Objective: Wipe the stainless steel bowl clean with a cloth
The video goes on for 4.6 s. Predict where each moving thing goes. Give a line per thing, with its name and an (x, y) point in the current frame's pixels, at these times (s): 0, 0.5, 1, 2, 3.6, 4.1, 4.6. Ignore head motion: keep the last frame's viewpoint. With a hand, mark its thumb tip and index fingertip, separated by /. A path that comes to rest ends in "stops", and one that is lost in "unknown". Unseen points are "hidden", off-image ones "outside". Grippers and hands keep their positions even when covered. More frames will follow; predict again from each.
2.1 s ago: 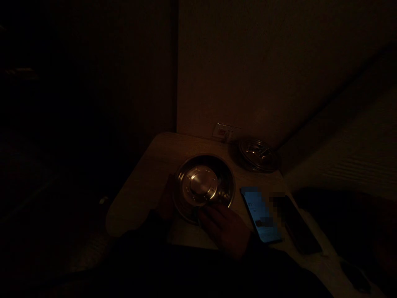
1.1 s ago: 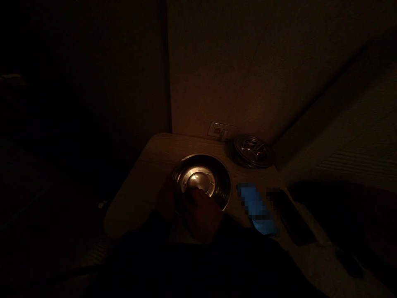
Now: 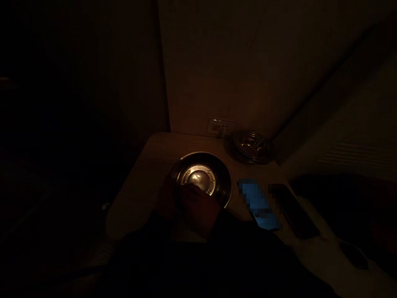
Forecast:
dark wiping cloth: (182, 198) (198, 212) (208, 209) (196, 213) (200, 206) (181, 199) (178, 195)
left hand: (170, 176)/(179, 178) (175, 174)/(183, 178) (176, 175)/(183, 176) (182, 182)/(179, 182) (176, 180)/(181, 177) (179, 184)/(178, 178) (174, 183)/(173, 178)
right hand: (183, 208)/(175, 195) (201, 226)/(191, 208) (216, 228)/(202, 212) (199, 219)/(189, 209) (206, 216)/(195, 206) (184, 202)/(176, 194) (179, 195)/(172, 184)

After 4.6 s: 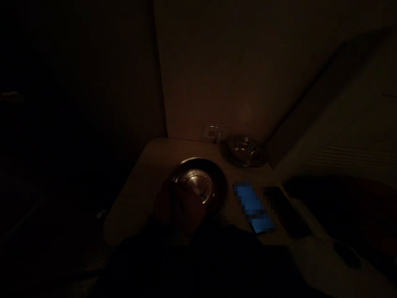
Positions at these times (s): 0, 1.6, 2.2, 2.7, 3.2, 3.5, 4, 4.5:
dark wiping cloth: (176, 199) (186, 184) (197, 183) (187, 200) (180, 196) (187, 200) (201, 199) (187, 212)
left hand: (171, 187)/(170, 183) (174, 185)/(179, 179) (177, 185)/(179, 179) (175, 186)/(180, 179) (174, 186)/(177, 180) (172, 183)/(178, 186) (172, 184)/(179, 180) (172, 187)/(178, 183)
right hand: (177, 199)/(170, 189) (189, 187)/(184, 183) (196, 192)/(191, 188) (190, 196)/(184, 194) (181, 198)/(177, 194) (186, 203)/(182, 203) (204, 197)/(199, 196) (188, 210)/(182, 206)

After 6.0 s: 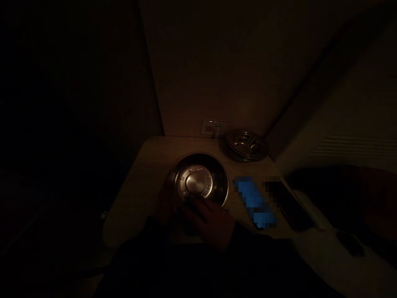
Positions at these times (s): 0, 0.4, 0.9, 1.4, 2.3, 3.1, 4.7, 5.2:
dark wiping cloth: (189, 211) (207, 208) (216, 180) (203, 214) (200, 215) (185, 214) (194, 213) (191, 212)
right hand: (193, 217)/(181, 207) (205, 214)/(201, 206) (216, 195)/(205, 187) (209, 216)/(201, 209) (210, 232)/(194, 213) (196, 226)/(186, 212) (196, 220)/(189, 211) (197, 221)/(189, 205)

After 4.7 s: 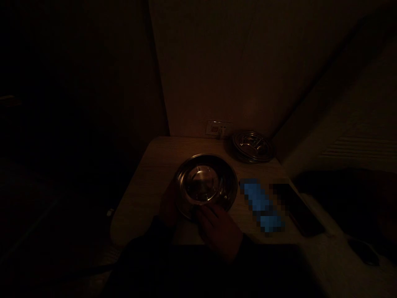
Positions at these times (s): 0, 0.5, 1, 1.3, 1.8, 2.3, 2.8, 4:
stainless steel bowl: hidden (210, 186) (207, 187) (206, 188) (207, 189) (208, 190) (208, 191) (200, 186)
dark wiping cloth: (199, 214) (197, 212) (204, 210) (206, 204) (205, 205) (205, 210) (199, 210) (182, 199)
right hand: (201, 220)/(194, 211) (203, 222)/(195, 206) (211, 227)/(201, 206) (219, 214)/(207, 202) (217, 222)/(206, 201) (213, 214)/(202, 205) (205, 216)/(192, 210) (191, 203)/(180, 199)

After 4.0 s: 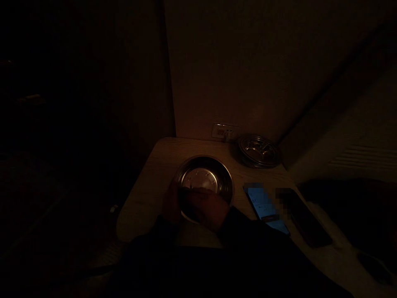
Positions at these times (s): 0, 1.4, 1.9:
dark wiping cloth: (187, 200) (192, 201) (201, 185)
right hand: (195, 205)/(185, 200) (200, 197)/(191, 193) (201, 194)/(192, 190)

